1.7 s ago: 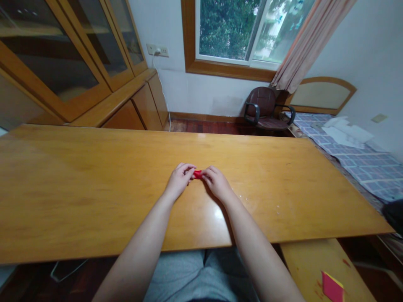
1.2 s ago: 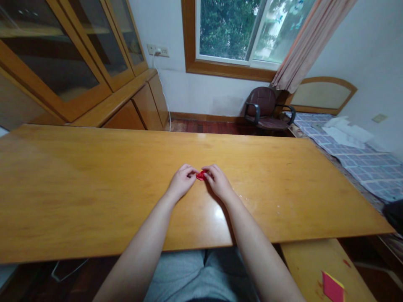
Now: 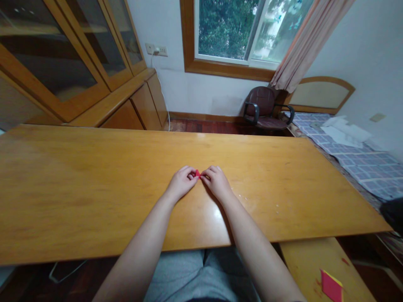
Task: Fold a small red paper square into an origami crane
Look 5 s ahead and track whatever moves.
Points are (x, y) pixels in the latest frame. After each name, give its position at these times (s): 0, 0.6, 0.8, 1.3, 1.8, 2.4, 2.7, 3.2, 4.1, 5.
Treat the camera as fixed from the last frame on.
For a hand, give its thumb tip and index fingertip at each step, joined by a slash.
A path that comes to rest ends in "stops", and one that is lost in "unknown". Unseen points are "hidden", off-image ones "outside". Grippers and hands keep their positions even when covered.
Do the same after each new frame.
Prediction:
red folded origami paper: (198, 174) (198, 176) (199, 176) (199, 178) (199, 178) (199, 177) (201, 180) (201, 188) (200, 171) (199, 170)
left hand: (197, 177)/(197, 176) (195, 177)/(198, 178) (195, 176)/(198, 176) (198, 177)/(198, 178) (196, 178)/(198, 178) (197, 179)/(199, 179) (191, 178)/(198, 173) (191, 179)/(199, 177) (193, 174)/(196, 174) (197, 176)/(194, 168)
right hand: (201, 177)/(201, 177) (200, 177)/(197, 172) (202, 176)/(200, 175) (200, 178)/(201, 177) (202, 178)/(201, 178) (204, 179)/(200, 178) (208, 178)/(203, 178) (209, 175)/(204, 177) (203, 174)/(204, 172) (207, 173)/(206, 175)

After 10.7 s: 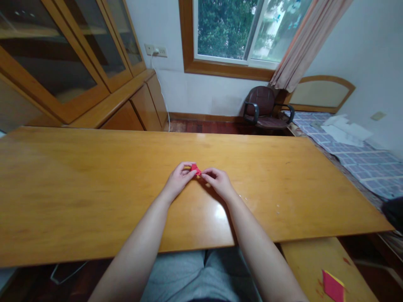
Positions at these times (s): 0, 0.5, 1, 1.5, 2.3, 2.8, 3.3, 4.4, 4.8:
red folded origami paper: (196, 170) (200, 176) (199, 177) (198, 176) (197, 173) (201, 174) (201, 176) stops
left hand: (196, 172)/(193, 168) (199, 176)/(199, 177) (197, 175)/(199, 175) (201, 179)/(198, 170) (199, 178)/(199, 172) (200, 178)/(198, 168) (201, 178)/(199, 176) (197, 176)/(197, 180) (197, 176)/(197, 180)

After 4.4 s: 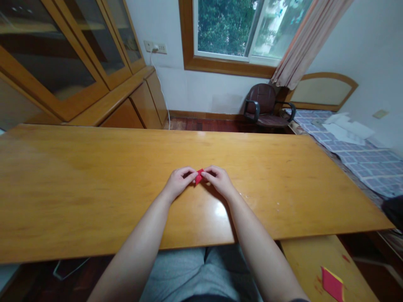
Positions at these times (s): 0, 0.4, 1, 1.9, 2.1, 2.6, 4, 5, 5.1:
red folded origami paper: (199, 176) (199, 176) (200, 174) (198, 178) (197, 176) (198, 174) (197, 173) (201, 168) (204, 167)
left hand: (198, 175)/(197, 179) (197, 174)/(197, 178) (202, 177)/(200, 176) (198, 176)/(197, 179) (196, 175)/(195, 178) (197, 174)/(197, 175) (197, 176)/(195, 178) (194, 170)/(191, 170) (194, 170)/(190, 171)

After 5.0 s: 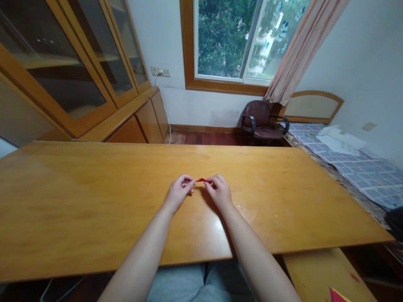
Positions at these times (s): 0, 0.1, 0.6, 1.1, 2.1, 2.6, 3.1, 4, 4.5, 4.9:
right hand: (206, 183)/(205, 184) (207, 182)/(206, 183) (201, 188)/(200, 187) (198, 191)/(196, 186) (200, 190)/(196, 187) (199, 190)/(196, 188) (198, 192)/(197, 189) (198, 191)/(197, 187) (198, 191)/(197, 187) (203, 186)/(201, 185)

